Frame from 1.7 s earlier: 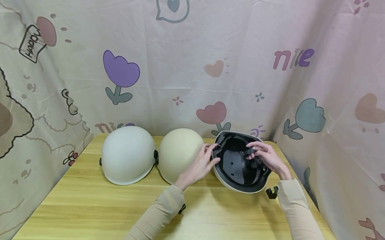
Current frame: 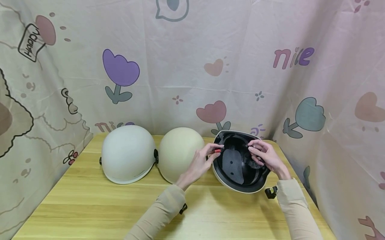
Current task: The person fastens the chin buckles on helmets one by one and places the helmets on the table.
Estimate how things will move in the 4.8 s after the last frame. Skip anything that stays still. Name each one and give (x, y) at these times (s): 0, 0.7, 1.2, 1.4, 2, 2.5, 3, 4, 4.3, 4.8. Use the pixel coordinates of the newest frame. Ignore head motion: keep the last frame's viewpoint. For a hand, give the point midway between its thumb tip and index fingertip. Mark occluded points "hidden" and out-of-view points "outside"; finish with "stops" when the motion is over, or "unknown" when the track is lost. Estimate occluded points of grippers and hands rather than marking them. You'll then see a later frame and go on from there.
left hand: (218, 152) (227, 147) (232, 156) (229, 157) (227, 160) (227, 161) (227, 162) (226, 157) (225, 158) (220, 158)
right hand: (248, 149) (247, 147) (245, 151) (245, 150) (243, 153) (240, 154) (239, 155) (239, 154) (247, 148) (248, 150)

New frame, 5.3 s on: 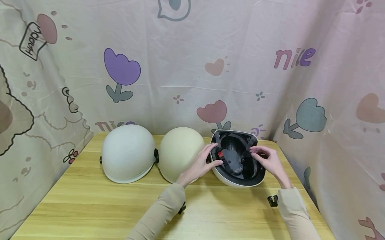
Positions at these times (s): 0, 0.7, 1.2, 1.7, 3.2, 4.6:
left hand: (217, 154) (213, 149) (210, 146) (210, 147) (211, 145) (215, 146)
right hand: (249, 153) (254, 155) (257, 157) (259, 160) (255, 167) (247, 168)

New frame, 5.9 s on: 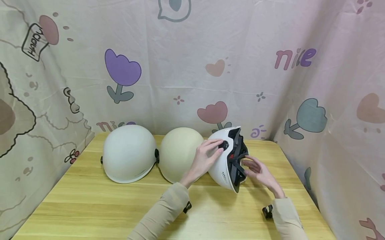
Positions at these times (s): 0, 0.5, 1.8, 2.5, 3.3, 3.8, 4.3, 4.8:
left hand: (220, 146) (220, 146) (215, 144) (214, 143) (212, 143) (211, 142) (211, 142) (213, 146)
right hand: (243, 165) (241, 153) (229, 145) (228, 144) (233, 142) (238, 139) (245, 138) (250, 136)

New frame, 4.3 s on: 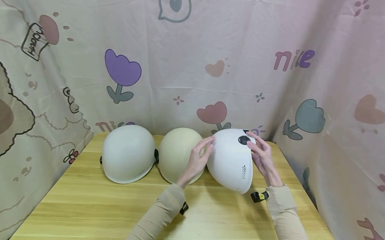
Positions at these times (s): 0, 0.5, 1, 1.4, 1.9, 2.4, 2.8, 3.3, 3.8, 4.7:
white helmet: (231, 160) (234, 159) (239, 158) (244, 159) (247, 159) (242, 158) (241, 159) (241, 158) (239, 160) (238, 160)
left hand: (211, 143) (212, 146) (217, 150) (219, 153) (217, 159) (217, 166) (217, 164) stops
right hand: (244, 138) (249, 136) (257, 137) (263, 138) (264, 140) (257, 144) (255, 147) (258, 150) (258, 156) (257, 157)

